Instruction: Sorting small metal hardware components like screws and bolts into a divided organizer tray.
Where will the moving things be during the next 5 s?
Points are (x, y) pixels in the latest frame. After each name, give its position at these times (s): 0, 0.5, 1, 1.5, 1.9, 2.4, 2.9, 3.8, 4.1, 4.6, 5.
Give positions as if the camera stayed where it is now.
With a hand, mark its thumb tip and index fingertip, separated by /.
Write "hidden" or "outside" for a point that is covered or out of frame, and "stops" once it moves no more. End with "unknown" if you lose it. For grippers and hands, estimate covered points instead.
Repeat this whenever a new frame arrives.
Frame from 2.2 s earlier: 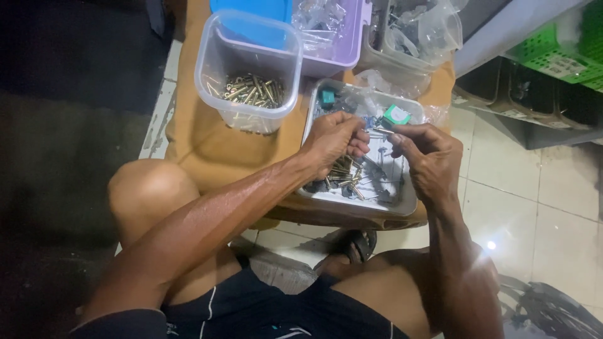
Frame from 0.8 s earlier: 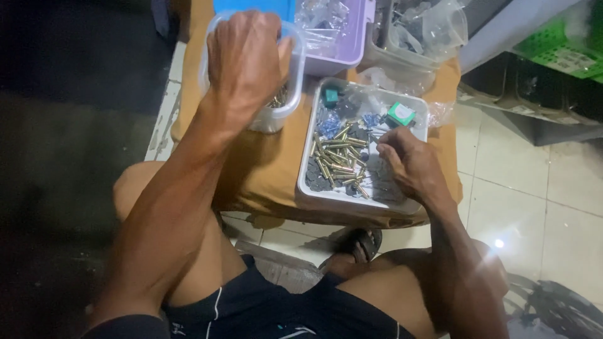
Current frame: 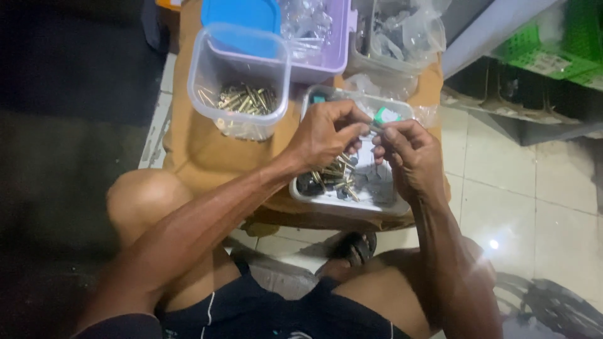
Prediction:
left hand: (362, 127)/(369, 123) (358, 120)/(357, 118) (357, 126)/(359, 118) (360, 127)/(367, 120) (360, 128)/(361, 123) (358, 130)/(361, 124) (356, 128)/(358, 123) (357, 130)/(358, 125) (358, 131)/(360, 127) (356, 131)/(356, 125) (357, 128)/(362, 126)
right hand: (388, 128)/(385, 128) (386, 122)/(387, 117) (381, 128)/(377, 125) (385, 126)/(373, 129) (382, 132)/(385, 125) (389, 126)/(382, 127) (385, 127)/(380, 134) (382, 131)/(383, 127) (377, 137)/(380, 133) (370, 140)/(378, 132) (383, 131)/(375, 131)

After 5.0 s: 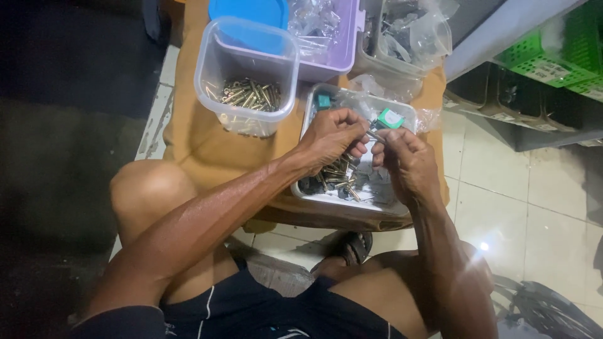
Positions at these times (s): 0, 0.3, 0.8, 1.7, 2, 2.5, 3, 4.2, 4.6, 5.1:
brass metal pin: (376, 137) (377, 133) (377, 131) (378, 131) (380, 128) (380, 128) (340, 49) hidden hidden hidden
left hand: (363, 129)/(367, 127) (365, 125)/(366, 125) (362, 126)/(367, 122) (364, 130)/(364, 129) (363, 129)/(363, 121) (367, 123)/(367, 123) (334, 37)/(333, 39) (357, 140)/(372, 128) (360, 140)/(361, 140) (360, 124)/(355, 139)
right hand: (388, 132)/(380, 132) (379, 141)/(388, 130) (387, 135)/(388, 130) (385, 137)/(390, 132) (388, 133)/(393, 130) (382, 134)/(385, 127) (357, 180)/(353, 168) (378, 149)/(372, 150) (386, 146)/(380, 151) (387, 142)/(386, 138)

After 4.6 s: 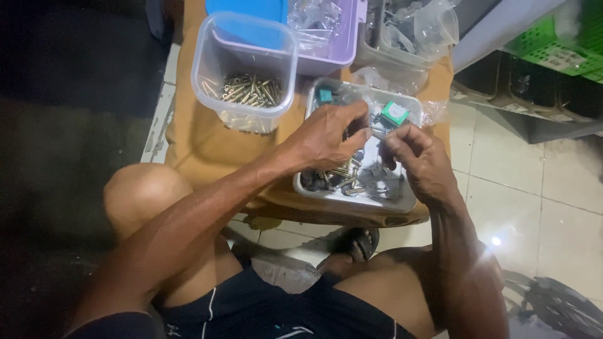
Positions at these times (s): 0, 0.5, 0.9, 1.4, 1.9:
left hand: (362, 135)/(363, 135) (363, 118)/(358, 134) (366, 117)/(362, 130) (368, 121)/(366, 125) (375, 123)/(371, 129)
right hand: (390, 140)/(383, 145) (390, 136)/(390, 132) (387, 137)/(390, 132) (387, 134)/(392, 130) (392, 128)/(389, 132)

